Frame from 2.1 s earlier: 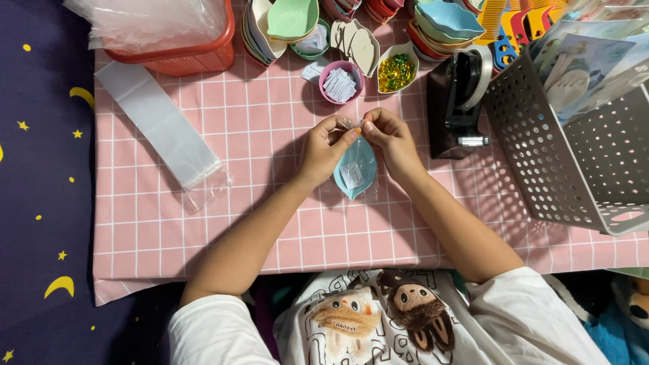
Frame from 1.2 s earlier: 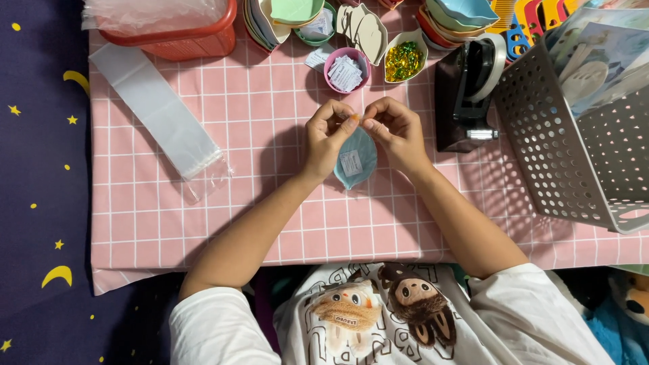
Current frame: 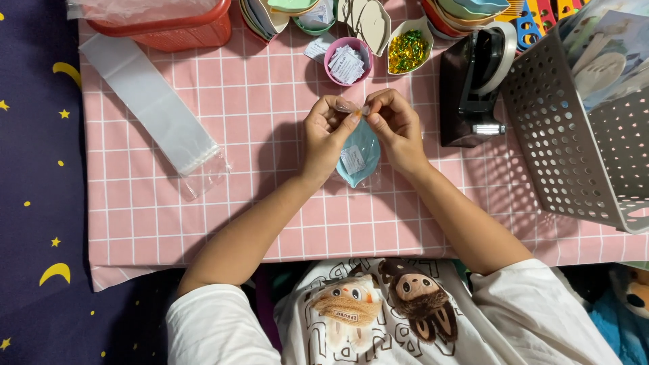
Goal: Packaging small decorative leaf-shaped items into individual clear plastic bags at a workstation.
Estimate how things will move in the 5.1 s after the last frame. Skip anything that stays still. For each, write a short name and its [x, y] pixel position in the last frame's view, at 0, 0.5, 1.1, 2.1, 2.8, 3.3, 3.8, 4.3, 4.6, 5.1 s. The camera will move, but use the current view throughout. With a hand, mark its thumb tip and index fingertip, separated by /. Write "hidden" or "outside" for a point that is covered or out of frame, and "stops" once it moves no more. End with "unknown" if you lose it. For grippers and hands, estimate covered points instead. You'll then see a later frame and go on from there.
left hand: [359, 111]/[348, 108] [363, 117]/[363, 108] [361, 109]/[360, 111] [353, 108]/[347, 110] [352, 104]/[352, 104] [345, 109]/[355, 113] [344, 115]/[369, 102] [344, 122]/[356, 91] [353, 108]/[353, 98] [372, 118]/[363, 94]
right hand: [369, 111]/[371, 111] [367, 110]/[374, 95] [366, 115]/[370, 102] [366, 120]/[373, 90] [356, 115]/[360, 114] [354, 114]/[360, 113] [356, 113]/[362, 111] [358, 114]/[363, 113] [355, 115]/[361, 112] [362, 107]/[364, 104]

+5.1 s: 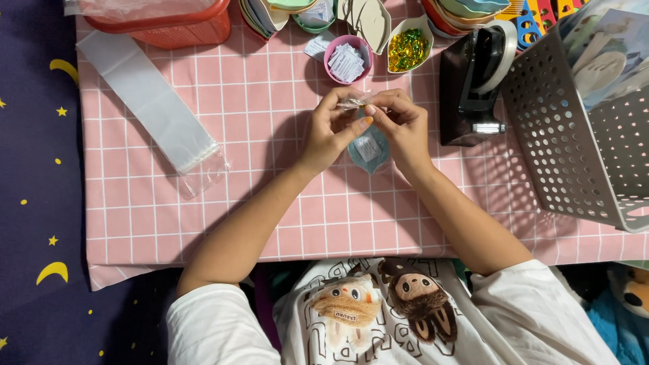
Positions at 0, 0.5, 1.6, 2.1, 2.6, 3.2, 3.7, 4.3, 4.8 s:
left hand: [372, 116]/[363, 92] [370, 113]/[366, 108] [352, 114]/[362, 106] [360, 118]/[361, 116] [359, 118]/[358, 119] [359, 125]/[358, 113] [365, 117]/[369, 111] [359, 114]/[366, 101] [356, 104]/[354, 95]
right hand: [362, 106]/[364, 103] [366, 107]/[368, 107] [378, 98]/[379, 98] [372, 104]/[374, 102] [364, 120]/[371, 105] [361, 121]/[371, 110] [368, 107]/[383, 97] [356, 112]/[363, 83] [368, 107]/[390, 84]

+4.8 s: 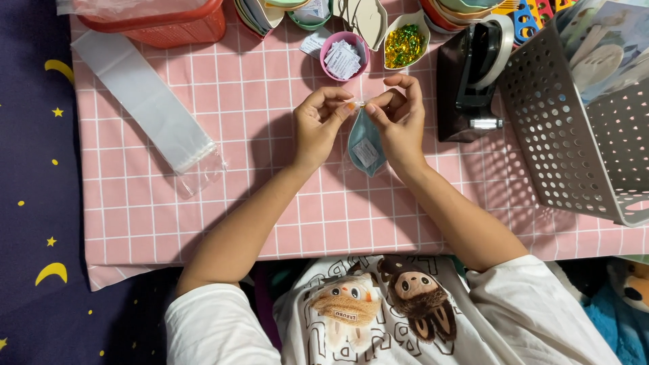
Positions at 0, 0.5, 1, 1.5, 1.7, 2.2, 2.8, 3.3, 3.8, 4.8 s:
blue leaf dish in clear bag: [366, 145] [365, 145] [354, 150] [352, 143] [350, 140] [348, 144] [350, 146] [347, 151] [324, 120] [379, 88]
left hand: [354, 101]/[352, 92] [365, 108]/[367, 103] [366, 109]/[368, 103] [359, 100]/[357, 91] [341, 96]/[347, 97] [351, 103]/[344, 94] [356, 105]/[352, 95] [352, 100]/[350, 98] [308, 78]/[305, 77] [345, 97]/[341, 100]
right hand: [366, 104]/[387, 81] [362, 106]/[374, 94] [367, 103]/[369, 103] [366, 102]/[368, 104] [364, 101]/[365, 103] [361, 102]/[363, 104] [360, 104]/[362, 104] [360, 111]/[359, 115] [350, 145]/[360, 147] [397, 75]/[405, 55]

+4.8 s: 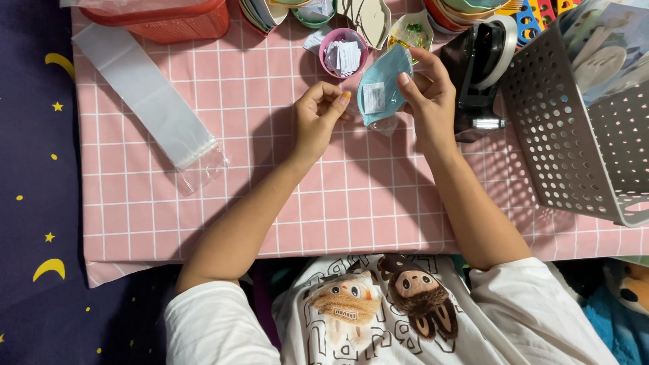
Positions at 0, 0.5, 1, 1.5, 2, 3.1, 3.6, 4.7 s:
blue leaf dish in clear bag: [383, 87] [424, 81] [529, 101] [599, 115] [595, 143] stops
small white paper labels: [314, 41] [314, 41] [314, 41] [314, 41] [314, 41] [314, 41] [319, 42] [304, 78]
left hand: [348, 96]/[344, 99] [338, 94]/[338, 109] [359, 113]/[355, 119] [359, 116]/[357, 121] [353, 114]/[352, 117] [322, 100]/[325, 80] [307, 64]/[324, 40] [305, 96]/[310, 54]
right hand: [400, 74]/[409, 55] [444, 81]/[456, 53] unknown

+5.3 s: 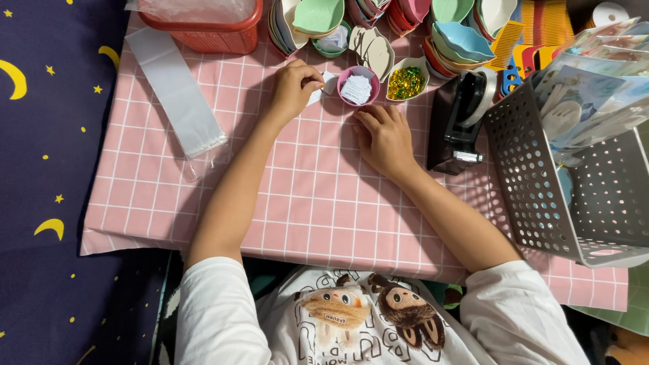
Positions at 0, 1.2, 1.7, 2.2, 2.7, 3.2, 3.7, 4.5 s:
empty clear plastic bag: hidden hidden hidden [273, 74] [341, 169] [359, 173] [343, 170] [354, 175]
right hand: [357, 123]/[355, 113] [365, 125]/[360, 122] [361, 126]/[360, 125] [360, 124]/[355, 124] [351, 127]/[353, 118] [359, 121]/[365, 127] [358, 133]/[355, 138] [360, 132]/[367, 144]

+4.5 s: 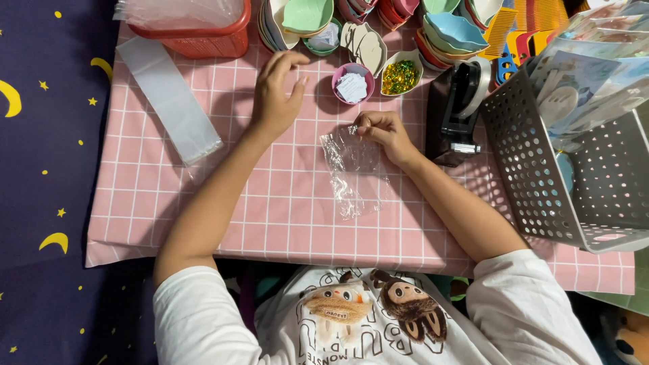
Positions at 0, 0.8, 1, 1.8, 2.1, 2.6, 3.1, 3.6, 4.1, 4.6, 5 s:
empty clear plastic bag: [353, 172] [355, 173] [355, 174] [353, 175] [352, 175] [354, 175] [354, 176] [353, 175] [348, 156] [343, 162] [330, 161]
green leaf-shaped dish: [307, 13] [288, 2] [283, 1] [280, 10] [277, 7] [280, 12] [281, 12] [285, 40] [290, 43] [289, 42] [349, 87]
stack of leaf-shaped dishes: [280, 26] [288, 15] [285, 14] [283, 23] [281, 24] [284, 30] [284, 35] [287, 59] [292, 61] [292, 55] [292, 55]
left hand: [304, 77]/[307, 63] [286, 29]/[302, 20] [286, 27]/[297, 17] [289, 54]/[287, 15] [278, 44]/[286, 16] [288, 58]/[279, 13] [297, 50]/outside [293, 74]/[273, 40] [295, 75]/[287, 53] [288, 71]/[297, 69] [341, 118]/[338, 115]
right hand: [357, 129]/[364, 140] [353, 132]/[367, 144] [354, 132]/[367, 143] [352, 135]/[367, 144] [352, 134]/[369, 143] [353, 134]/[367, 143] [352, 134]/[368, 144] [351, 133]/[368, 143] [359, 116]/[366, 128] [354, 122]/[363, 131] [354, 122]/[357, 137]

